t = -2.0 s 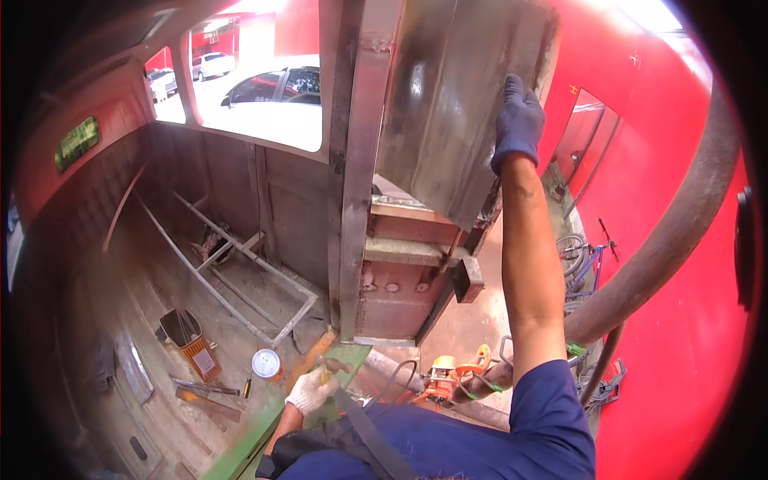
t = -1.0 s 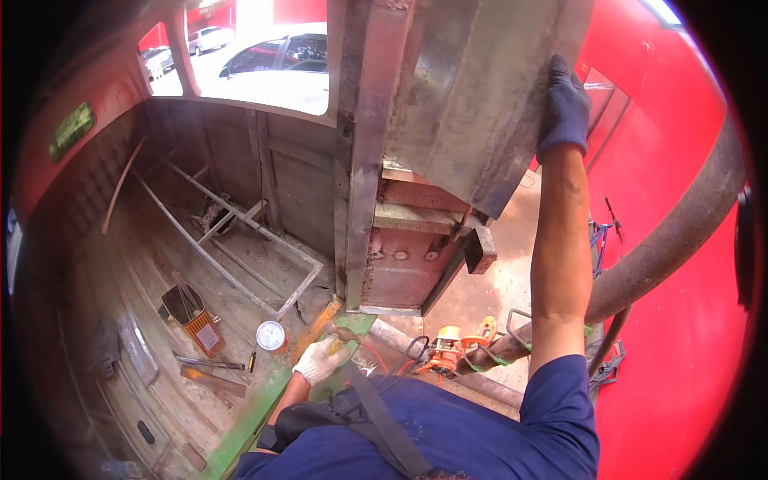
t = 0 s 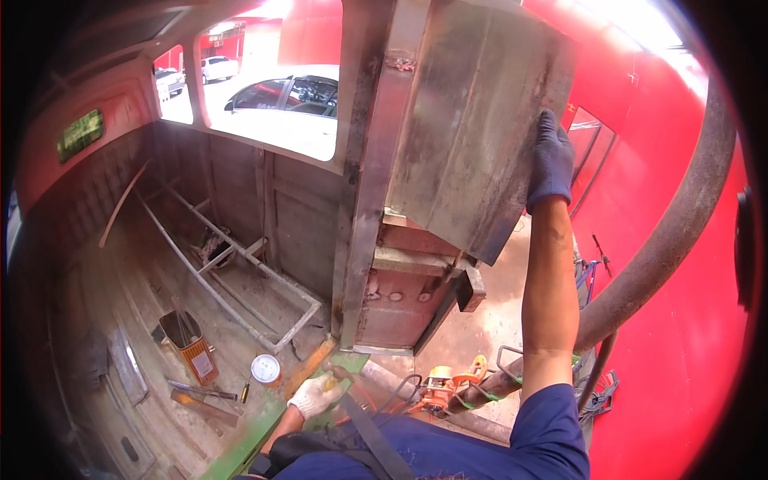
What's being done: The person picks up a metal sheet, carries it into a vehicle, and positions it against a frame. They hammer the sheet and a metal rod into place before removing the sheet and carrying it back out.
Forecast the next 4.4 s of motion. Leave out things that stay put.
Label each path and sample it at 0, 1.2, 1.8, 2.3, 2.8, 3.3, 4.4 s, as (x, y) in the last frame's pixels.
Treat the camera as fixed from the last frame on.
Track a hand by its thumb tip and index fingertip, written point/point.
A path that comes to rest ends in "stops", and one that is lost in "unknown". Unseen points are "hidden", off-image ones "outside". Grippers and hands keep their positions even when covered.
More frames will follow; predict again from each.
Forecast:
curved metal sheet: (478, 130) (478, 146) (506, 222) (492, 249) (507, 279) (456, 410) (434, 440)
yellow-handled hammer: (330, 384) (321, 385) (305, 361) (296, 338) (299, 372) (325, 465) (231, 439)
left hand: (343, 386)/(336, 380) (337, 387)/(329, 380) (328, 367)/(322, 359) (364, 329)/(368, 318) (313, 346)/(316, 340) (327, 461)/(319, 460) (234, 439)/(225, 435)
right hand: (545, 108)/(535, 113) (546, 107)/(535, 113) (572, 227)/(551, 218) (561, 271)/(540, 255) (567, 317)/(554, 301) (494, 406)/(494, 411) (455, 443)/(463, 448)

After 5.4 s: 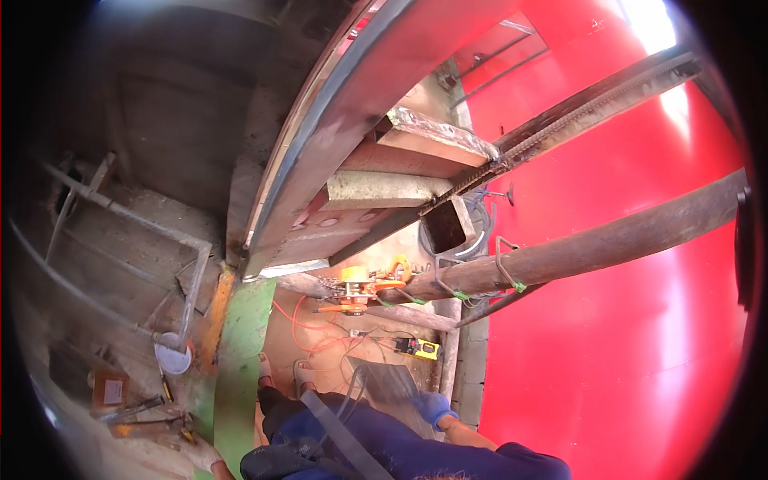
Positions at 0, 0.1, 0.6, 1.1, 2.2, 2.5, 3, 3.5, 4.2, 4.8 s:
curved metal sheet: (389, 386) (390, 388) (379, 373) (372, 348) (398, 324) (380, 347) (339, 387) (329, 393) (320, 396) (312, 413)
yellow-handled hammer: (190, 437) (190, 437) (186, 433) (192, 433) (199, 452) stops
left hand: (192, 431)/(182, 432) (191, 429)/(182, 432) (186, 429)/(181, 435) (208, 428)/(197, 428) (406, 324)/(384, 310) (358, 362)/(340, 356) (308, 404)/(291, 413) (301, 405)/(283, 410) (288, 403)/(275, 407) (302, 444)/(300, 459)
right hand: (411, 397)/(418, 396) (412, 399)/(418, 397) (403, 384)/(406, 381) (390, 366)/(390, 363) (413, 318)/(407, 315) (494, 288)/(494, 265) (636, 76)/(599, 50) (631, 76)/(589, 51) (492, 261)/(467, 244) (316, 307)/(301, 307)

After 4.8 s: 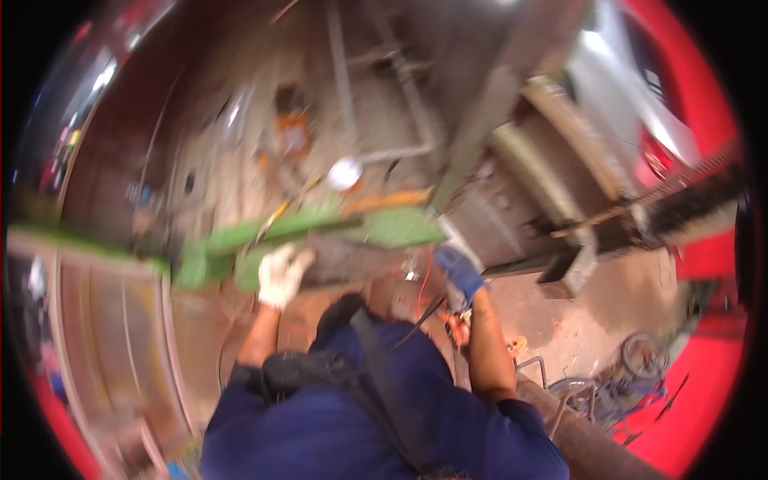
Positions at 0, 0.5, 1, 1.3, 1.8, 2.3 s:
curved metal sheet: (342, 262) (286, 301) (250, 389) (253, 425) (268, 440) (283, 432)
left hand: (311, 252)/(295, 260) (216, 332)/(218, 326) (224, 434)/(225, 424) (246, 471)/(246, 461) outside outside/(307, 474)
right hand: (438, 258)/(432, 248) (367, 266)/(375, 249) (271, 339)/(282, 333) (249, 376)/(256, 367) (236, 396)/(241, 389) (258, 385)/(264, 379)

